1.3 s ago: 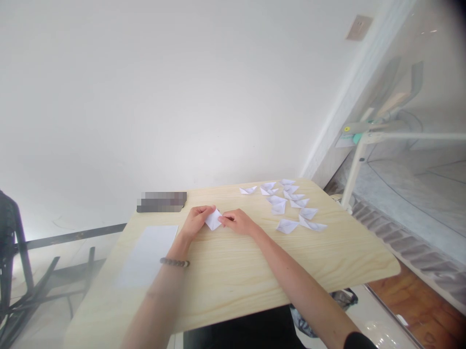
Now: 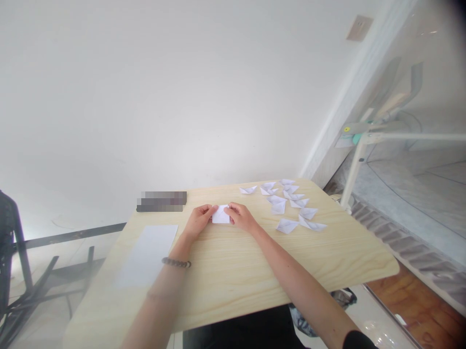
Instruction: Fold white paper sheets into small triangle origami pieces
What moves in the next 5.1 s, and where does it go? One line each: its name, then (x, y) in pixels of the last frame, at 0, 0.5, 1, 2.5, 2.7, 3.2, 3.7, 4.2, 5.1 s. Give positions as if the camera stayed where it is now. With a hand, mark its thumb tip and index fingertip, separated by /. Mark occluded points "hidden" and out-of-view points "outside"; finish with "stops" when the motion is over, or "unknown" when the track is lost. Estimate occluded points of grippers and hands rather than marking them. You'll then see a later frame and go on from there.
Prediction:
folded white origami paper: (221, 214) (220, 215) (220, 213) (220, 203) (220, 203) (218, 204) (221, 207) (219, 207) (218, 211)

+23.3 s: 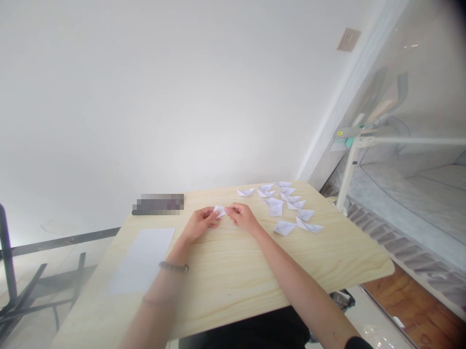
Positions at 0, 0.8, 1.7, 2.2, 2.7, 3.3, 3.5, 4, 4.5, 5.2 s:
folded white origami paper: (219, 211) (215, 222) (220, 209) (218, 214) (220, 211) (221, 214) stops
left hand: (219, 213)/(222, 212) (219, 221)/(220, 215) (220, 216)/(219, 215) (218, 211)/(220, 214) (216, 211)/(218, 215) (218, 215)/(218, 222) (218, 214)/(220, 220) (219, 212)/(225, 217) (219, 214)/(222, 213) (217, 214)/(218, 210)
right hand: (227, 209)/(231, 218) (223, 217)/(225, 225) (229, 207)/(232, 216) (226, 210)/(229, 217) (224, 216)/(223, 216) (226, 215)/(225, 219) (224, 216)/(227, 221) (221, 219)/(224, 219) (221, 215)/(225, 218) (222, 212)/(221, 212)

